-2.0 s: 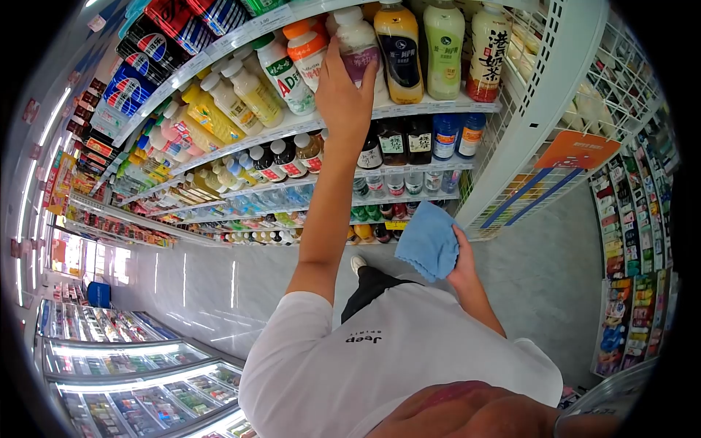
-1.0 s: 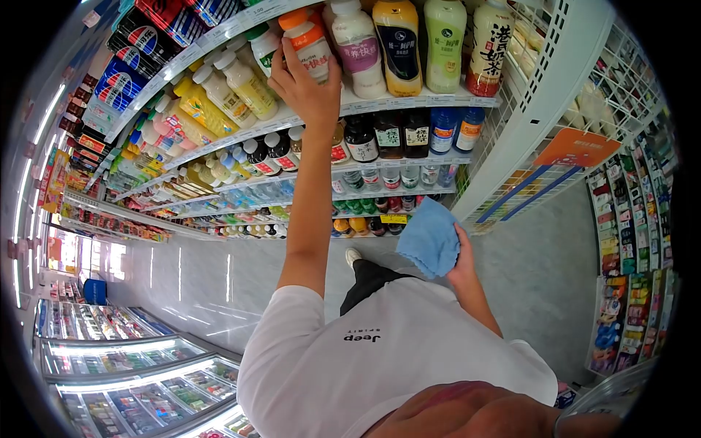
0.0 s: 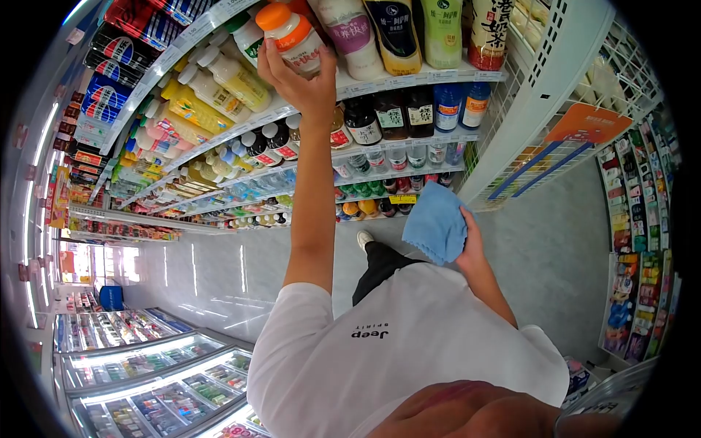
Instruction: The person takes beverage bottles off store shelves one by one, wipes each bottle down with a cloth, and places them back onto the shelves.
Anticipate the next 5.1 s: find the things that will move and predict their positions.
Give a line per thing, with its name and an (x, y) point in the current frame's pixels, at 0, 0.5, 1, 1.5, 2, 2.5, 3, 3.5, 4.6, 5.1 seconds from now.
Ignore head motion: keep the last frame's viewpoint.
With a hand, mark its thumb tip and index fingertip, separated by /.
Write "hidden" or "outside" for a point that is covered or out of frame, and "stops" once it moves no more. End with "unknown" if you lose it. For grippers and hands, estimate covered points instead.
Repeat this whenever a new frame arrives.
blue cleaning cloth: (435, 223) (437, 223) (441, 224) (440, 218) (477, 175) (455, 177) (437, 186) (440, 188) (432, 204) (459, 162)
white drink bottle with orange cap: (295, 42) (293, 45) (305, 50) (375, 142) (444, 238) (436, 231) (424, 222) (421, 193) (419, 163) (434, 210)
left hand: (325, 47)/(271, 41) (326, 51)/(266, 48) (337, 54)/(284, 55) (364, 137)/(364, 98) (436, 213)/(464, 223) (430, 206)/(450, 214) (414, 194)/(428, 191) (404, 175)/(422, 172) (407, 161)/(411, 146) (416, 193)/(435, 186)
right hand: (461, 207)/(444, 203) (463, 205)/(444, 202) (469, 209)/(450, 204) (469, 204)/(450, 199) (495, 191)/(479, 182) (463, 202)/(452, 183) (443, 224)/(433, 199) (445, 224)/(437, 193) (436, 246)/(424, 213) (462, 199)/(450, 156)

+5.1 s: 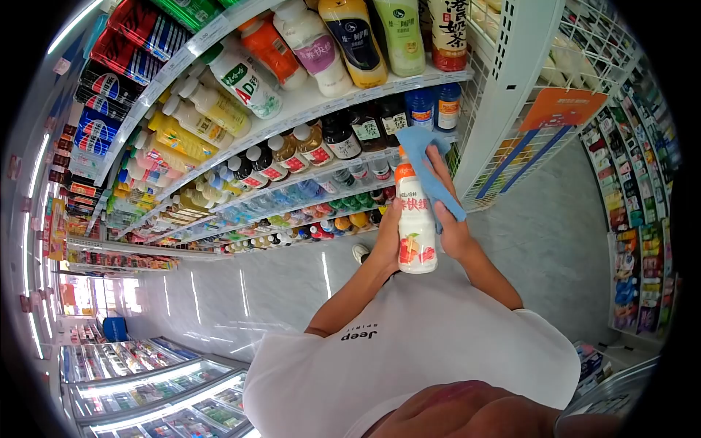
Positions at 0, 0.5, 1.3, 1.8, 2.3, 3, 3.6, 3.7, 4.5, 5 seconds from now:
blue cleaning cloth: (429, 164) (402, 211) (412, 166) (386, 221) (389, 209) (397, 177) (391, 203) (396, 178) (397, 185) (394, 216)
white drink bottle with orange cap: (414, 214) (394, 198) (406, 217) (389, 193) (397, 208) (402, 225) (397, 213) (409, 221) (405, 229) (395, 210)
left hand: (395, 199)/(414, 190) (373, 192)/(406, 189) (384, 195)/(413, 195) (368, 189)/(399, 183) (375, 196)/(403, 195) (382, 203)/(407, 202) (370, 197)/(394, 188) (383, 202)/(402, 195) (384, 204)/(414, 206) (377, 197)/(399, 191)
right hand: (436, 199)/(421, 159) (414, 249)/(395, 222) (420, 199)/(405, 170) (405, 256)/(385, 240) (405, 246)/(385, 228) (408, 206)/(389, 186) (406, 232)/(386, 214) (408, 203)/(391, 185) (410, 212)/(392, 191) (405, 245)/(386, 226)

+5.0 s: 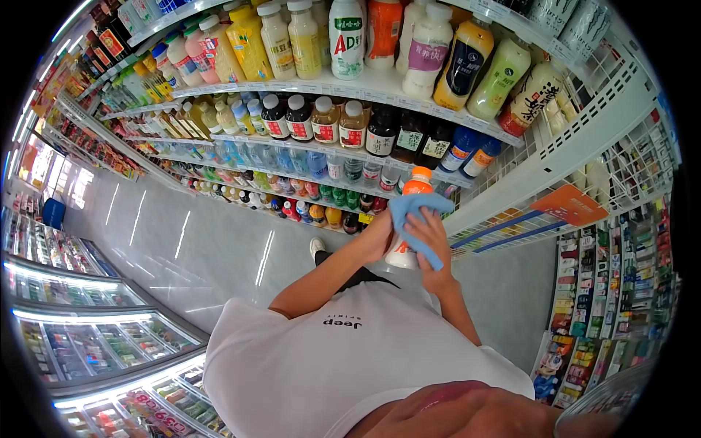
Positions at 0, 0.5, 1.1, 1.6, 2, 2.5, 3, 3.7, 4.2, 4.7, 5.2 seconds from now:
blue cleaning cloth: (418, 221) (460, 206) (452, 206) (463, 198) (443, 220) (435, 226) (437, 246) (435, 244) (443, 231) (453, 215) (455, 221)
white drink bottle with orange cap: (410, 218) (416, 219) (427, 219) (428, 227) (428, 212) (422, 194) (439, 197) (429, 228) (428, 220) (416, 254) (418, 256)
left hand: (402, 199)/(419, 203) (419, 205)/(428, 201) (422, 199)/(430, 189) (428, 209)/(432, 193) (417, 201)/(429, 197) (416, 189)/(426, 189) (451, 223)/(424, 177) (442, 249)/(440, 214) (436, 240)/(426, 203) (425, 259)/(431, 253) (429, 248)/(431, 246)
right hand: (417, 250)/(406, 226) (467, 230)/(468, 200) (440, 233)/(437, 203) (456, 222)/(452, 191) (435, 247)/(428, 220) (432, 256)/(419, 235) (462, 219)/(440, 205) (453, 230)/(435, 220) (449, 234)/(438, 216) (472, 218)/(448, 201) (476, 212)/(455, 215)

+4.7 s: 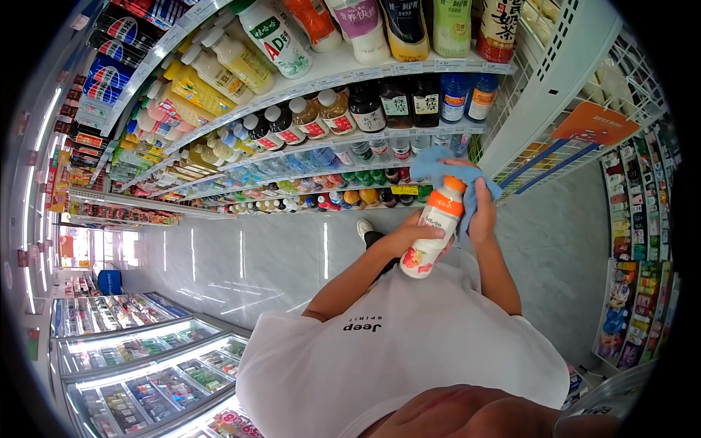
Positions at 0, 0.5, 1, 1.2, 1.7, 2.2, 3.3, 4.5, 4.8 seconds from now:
blue cleaning cloth: (458, 178) (463, 183) (442, 170) (451, 203) (465, 212) (465, 213) (457, 215) (444, 214) (435, 207)
white drink bottle with orange cap: (434, 228) (433, 231) (422, 218) (405, 187) (314, 74) (298, 27) (309, 23) stops
left hand: (443, 233)/(451, 222) (441, 222)/(449, 215) (439, 219)/(432, 200) (415, 192)/(415, 173) (330, 79)/(300, 61) (327, 35)/(273, 19) (331, 38)/(286, 23) (296, 44)/(246, 38) (294, 49)/(239, 47)
right hand: (479, 176)/(449, 163) (484, 166)/(461, 177) (449, 200)/(438, 185) (478, 193)/(455, 183) (490, 196)/(472, 191) (488, 197)/(470, 193) (475, 197)/(462, 197) (461, 194)/(451, 197) (452, 190)/(442, 190)

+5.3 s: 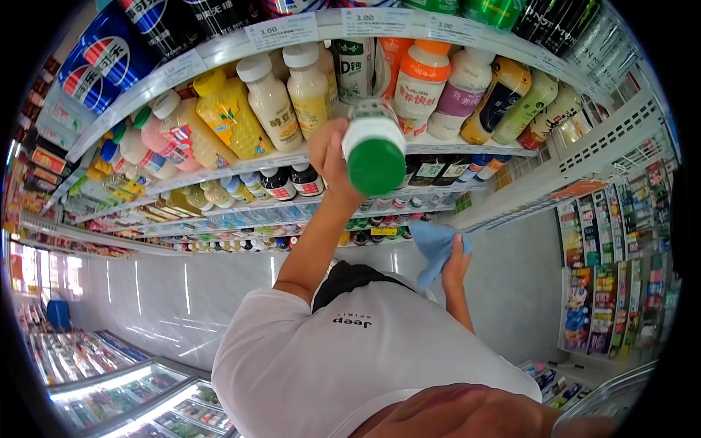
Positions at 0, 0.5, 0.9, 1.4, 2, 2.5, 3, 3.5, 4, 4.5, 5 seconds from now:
blue cleaning cloth: (435, 247) (441, 246) (444, 244) (426, 269) (445, 243) (444, 249) (407, 280) (472, 354) (470, 358) (483, 340) (477, 369)
white AD milk bottle with green cap: (373, 143) (414, 228) (429, 264) (444, 243) (422, 286) (416, 291) (414, 263) (413, 270) (416, 268) stops
left hand: (389, 146)/(348, 123) (403, 226)/(422, 207) (406, 240)/(426, 247) (399, 226)/(435, 236) (404, 251)/(413, 248) (400, 258)/(418, 260) (384, 251)/(410, 252) (386, 245)/(405, 243) (388, 238)/(408, 235) (393, 233)/(410, 230) (393, 232)/(409, 228)
right hand: (457, 235)/(444, 230) (462, 231)/(442, 219) (441, 280)/(429, 243) (424, 302)/(408, 289) (443, 268)/(431, 244) (441, 275)/(428, 251) (405, 310)/(396, 300) (467, 384)/(466, 378) (471, 408)/(472, 391) (463, 404)/(485, 395) (514, 409)/(528, 408)

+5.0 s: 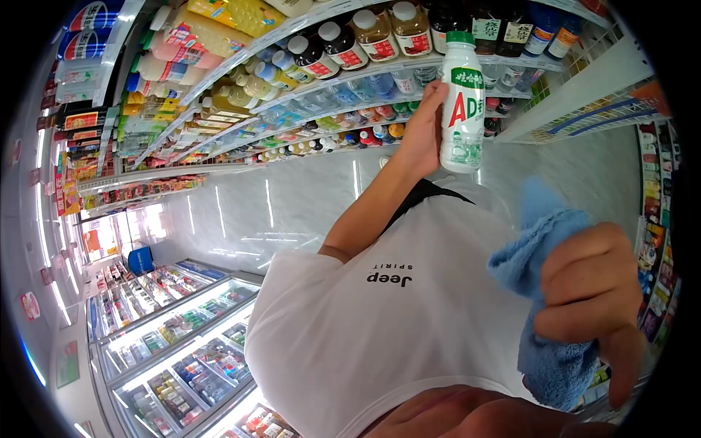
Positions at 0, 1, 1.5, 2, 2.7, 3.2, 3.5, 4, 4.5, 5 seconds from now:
blue cleaning cloth: (544, 279) (532, 101) (479, 121) (482, 97) (498, 92) (457, 165) (480, 126) (468, 147) (476, 142) (480, 128)
white AD milk bottle with green cap: (461, 105) (471, 134) (463, 140) (461, 148) (470, 157) (455, 117) (467, 154) (463, 127) (468, 151) (460, 158)
left hand: (439, 83)/(463, 83) (450, 109)/(480, 114) (441, 113)/(464, 111) (438, 107)/(468, 113) (450, 118)/(477, 131) (437, 109)/(481, 122) (443, 119)/(465, 118) (442, 116)/(473, 117) (448, 126)/(472, 130) (440, 122)/(470, 126)
right hand: (576, 388)/(604, 408) (530, 136)/(530, 92) (477, 167)/(457, 148) (482, 141)/(468, 118) (497, 130)/(483, 102) (460, 214)/(446, 202) (485, 163)/(468, 140) (473, 189)/(461, 178) (481, 177)/(465, 155) (488, 161)/(464, 142)

